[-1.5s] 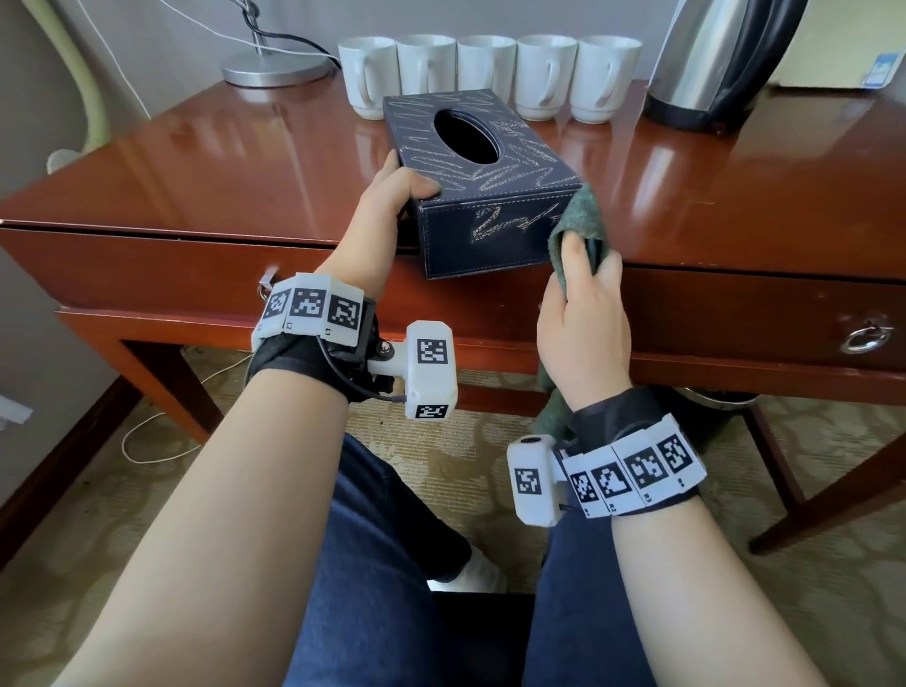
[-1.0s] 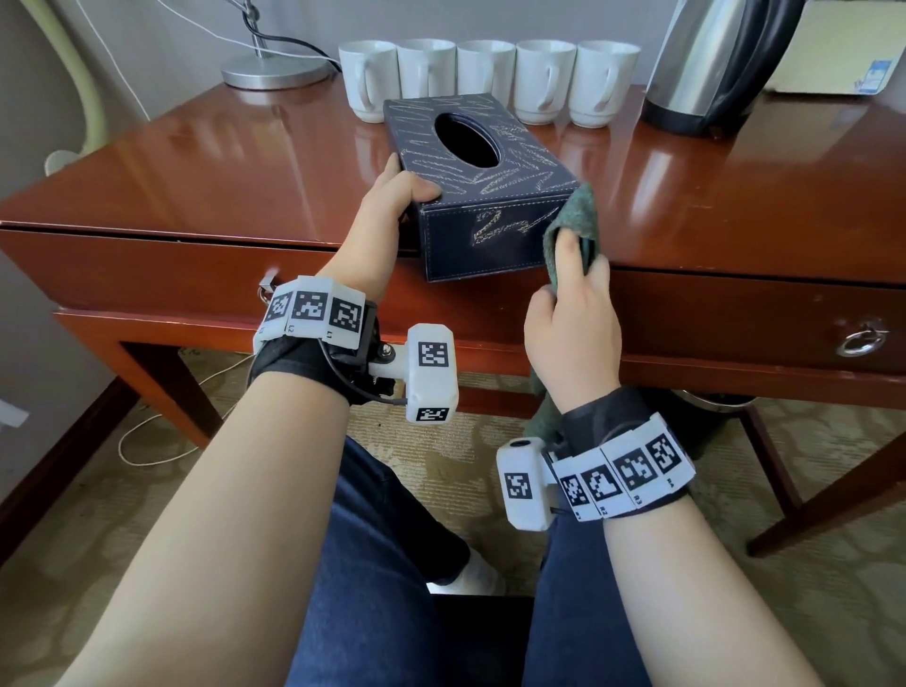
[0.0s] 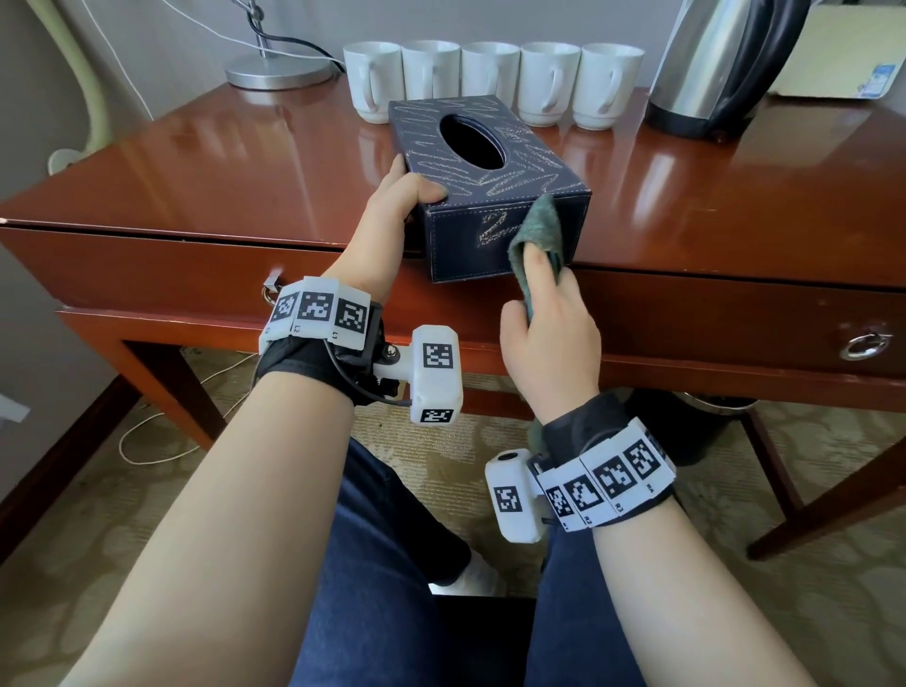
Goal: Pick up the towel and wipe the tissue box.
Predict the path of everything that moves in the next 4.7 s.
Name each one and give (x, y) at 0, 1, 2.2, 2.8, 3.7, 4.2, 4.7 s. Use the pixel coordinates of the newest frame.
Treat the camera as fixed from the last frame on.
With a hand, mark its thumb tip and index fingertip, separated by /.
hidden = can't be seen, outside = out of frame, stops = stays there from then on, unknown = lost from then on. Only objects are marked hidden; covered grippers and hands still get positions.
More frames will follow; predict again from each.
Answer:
dark blue tissue box: (487, 183) (488, 183) (487, 182) (433, 175) (397, 156) stops
green towel: (535, 255) (482, 248) (577, 300) (487, 311) (524, 310) (520, 329) (509, 342)
left hand: (445, 194)/(452, 164) (447, 190)/(449, 169) (427, 188)/(433, 173) (301, 138)/(357, 171) (500, 185)/(528, 208) (519, 204)/(506, 225) (472, 231)/(463, 248)
right hand: (519, 303)/(520, 243) (478, 307)/(467, 248) (550, 309)/(591, 242) (471, 323)/(462, 267) (538, 196)/(475, 223) (546, 247)/(523, 277) (587, 258)/(554, 243)

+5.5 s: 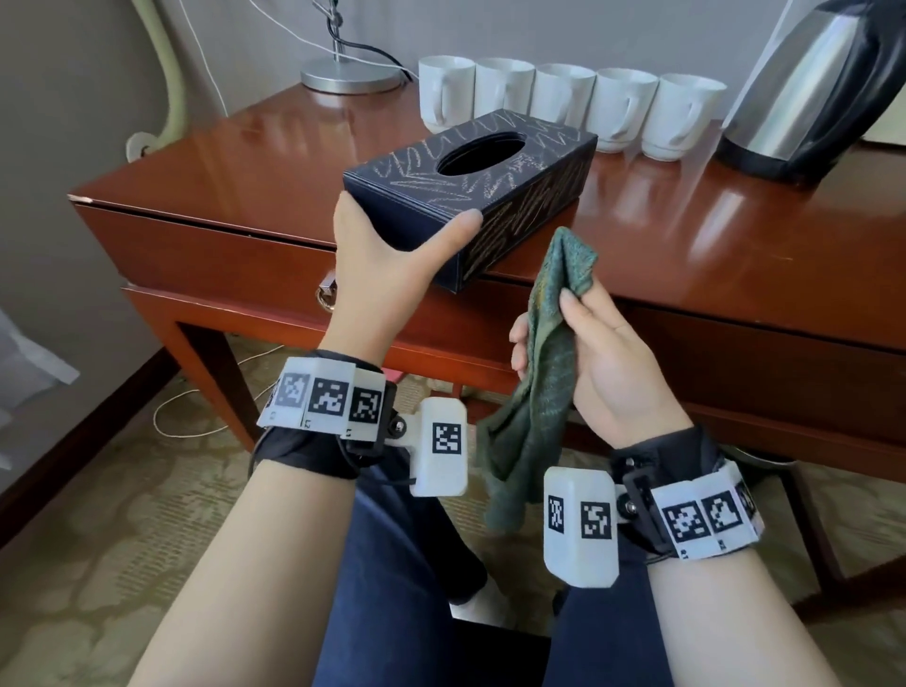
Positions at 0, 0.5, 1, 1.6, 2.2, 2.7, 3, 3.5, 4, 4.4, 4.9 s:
dark blue tissue box: (471, 190) (570, 204) (632, 227) (636, 229) stops
green towel: (541, 371) (551, 344) (565, 318) (547, 318) (542, 307) (540, 311) (532, 325) (533, 343) (553, 341) (552, 340) (584, 333)
left hand: (474, 207)/(386, 177) (512, 217)/(479, 180) (551, 217)/(527, 184) (558, 211)/(514, 186) (551, 215)/(509, 185) (557, 221)/(531, 188) (552, 229)/(527, 214) (560, 226)/(529, 191) (562, 218)/(524, 189) (563, 218)/(519, 189) (560, 224)/(544, 197)
right hand: (558, 293)/(533, 266) (548, 288)/(563, 228) (567, 345)/(556, 297) (546, 353)/(534, 310) (542, 353)/(525, 306) (542, 360)/(526, 314) (538, 374)/(520, 335) (542, 390)/(524, 352) (563, 387)/(544, 350) (558, 383)/(541, 347) (583, 366)/(570, 328)

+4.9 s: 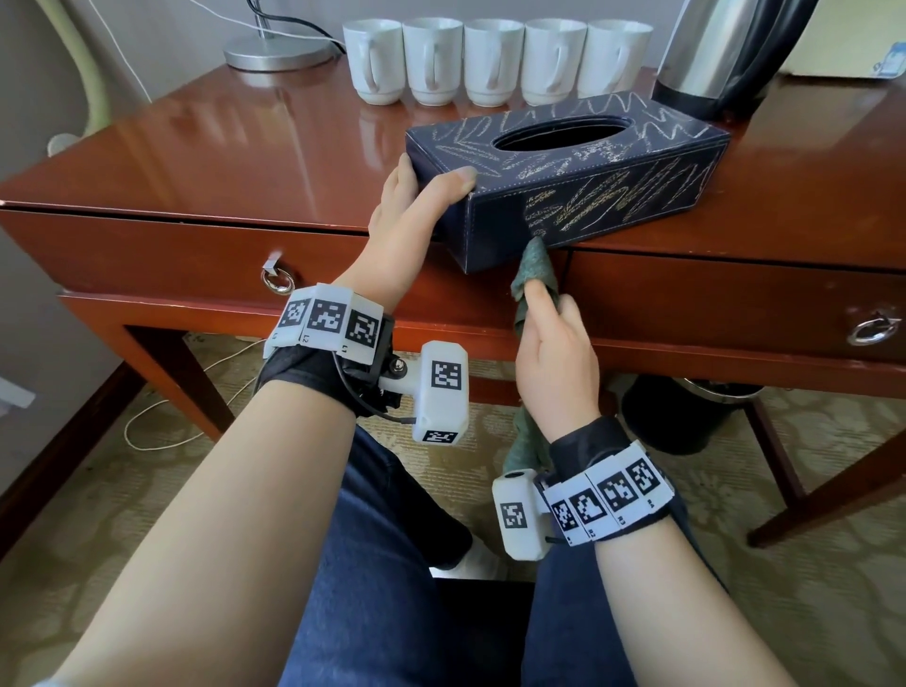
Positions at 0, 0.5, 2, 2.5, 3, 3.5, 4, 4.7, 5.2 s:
green towel: (531, 283) (539, 269) (502, 233) (518, 272) (514, 278) (516, 272) (515, 263) (512, 255) (503, 250)
left hand: (483, 168)/(471, 147) (494, 167)/(470, 150) (476, 168)/(462, 150) (472, 170)/(479, 149) (417, 133)/(410, 145) (475, 134)/(439, 135) (469, 161)/(452, 143) (462, 170)/(459, 155) (461, 170)/(459, 153)
right hand: (533, 316)/(518, 281) (542, 291)/(533, 252) (502, 274)/(488, 231) (523, 307)/(507, 273) (520, 307)/(505, 274) (517, 298)/(507, 266) (519, 298)/(507, 261) (521, 303)/(504, 271) (511, 297)/(495, 262)

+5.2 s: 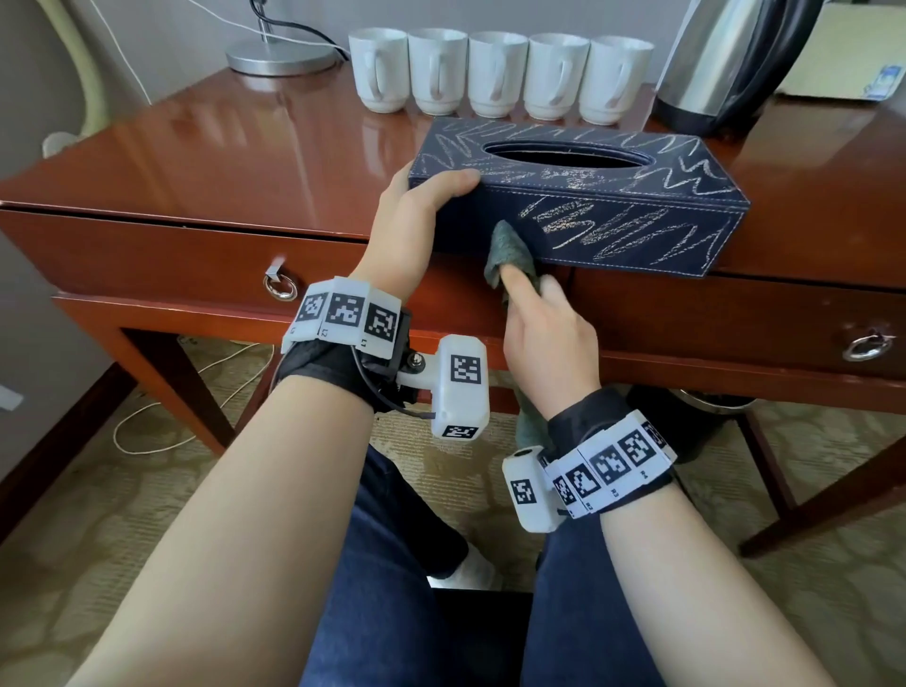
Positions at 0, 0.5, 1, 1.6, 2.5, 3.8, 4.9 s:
green towel: (508, 261) (529, 266) (531, 262) (544, 271) (517, 291) (557, 281) (560, 274)
left hand: (469, 181)/(467, 165) (473, 177)/(465, 163) (469, 179)/(461, 161) (470, 182)/(461, 163) (473, 180)/(464, 163) (468, 178)/(464, 157) (456, 174)/(450, 161)
right hand: (515, 307)/(500, 272) (537, 307)/(521, 274) (537, 301)/(520, 268) (545, 290)/(536, 258) (521, 298)/(503, 269) (560, 266)/(557, 228) (562, 291)/(552, 253)

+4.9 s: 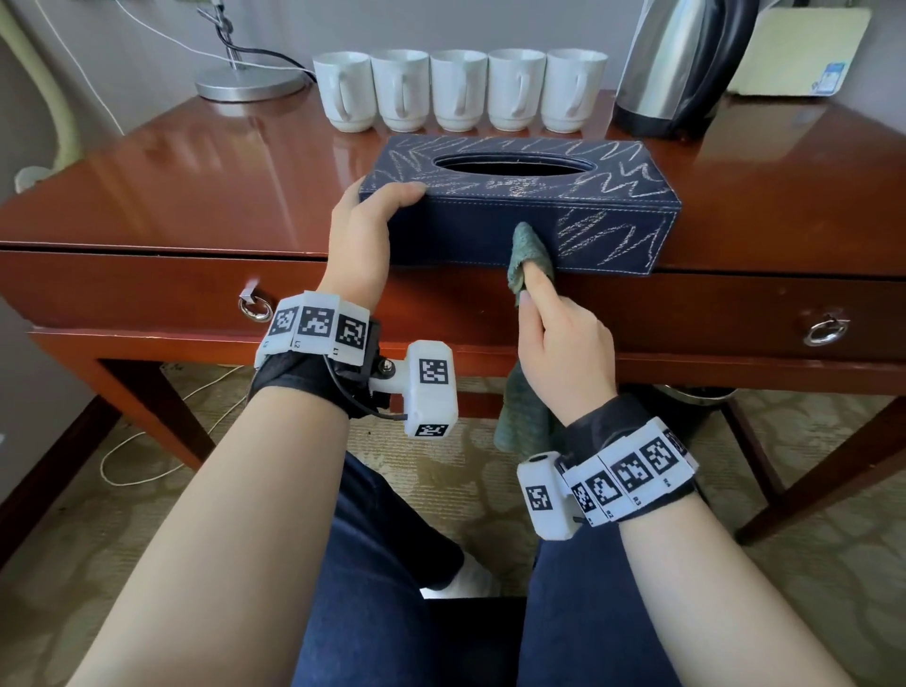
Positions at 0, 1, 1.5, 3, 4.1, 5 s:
dark blue tissue box: (518, 201) (471, 199) (472, 201) (469, 203) (487, 193) (495, 189)
green towel: (525, 280) (510, 270) (498, 264) (522, 257) (554, 333) (571, 347)
left hand: (417, 191)/(411, 178) (425, 179)/(309, 209) (423, 180)/(308, 208) (423, 179)/(310, 204) (423, 177)/(316, 196) (429, 174)/(320, 195)
right hand: (528, 297)/(517, 261) (514, 292)/(495, 263) (503, 290)/(482, 261) (520, 284)/(510, 246) (566, 314)/(544, 291) (593, 288)/(562, 259)

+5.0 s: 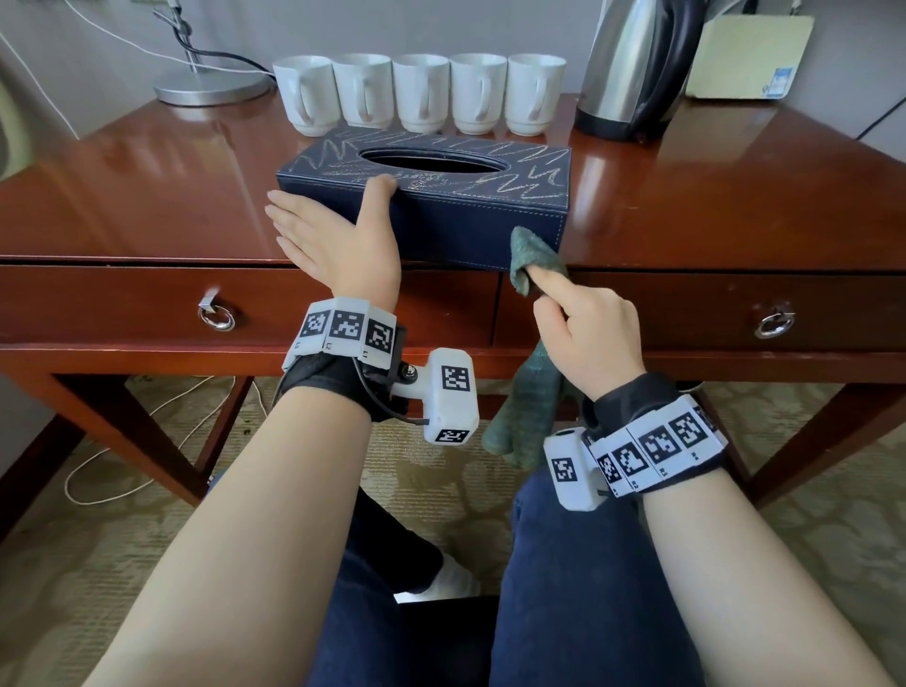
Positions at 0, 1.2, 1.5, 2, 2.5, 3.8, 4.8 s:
dark blue tissue box: (428, 197) (403, 172) (377, 130) outside outside outside (356, 32)
green towel: (532, 347) (542, 297) (539, 254) (504, 176) (504, 161) (506, 148) (511, 218)
left hand: (386, 180)/(279, 201) (355, 161)/(273, 164) (331, 147)/(276, 157) (362, 71)/(360, 82) (475, 48)/(506, 52) (466, 120)/(459, 106) (446, 179)/(428, 145)
right hand: (551, 289)/(521, 261) (566, 224)/(546, 193) (512, 129)/(512, 169) (475, 62)/(461, 56) (510, 41)/(446, 49) (543, 23)/outside (476, 193)/(444, 182)

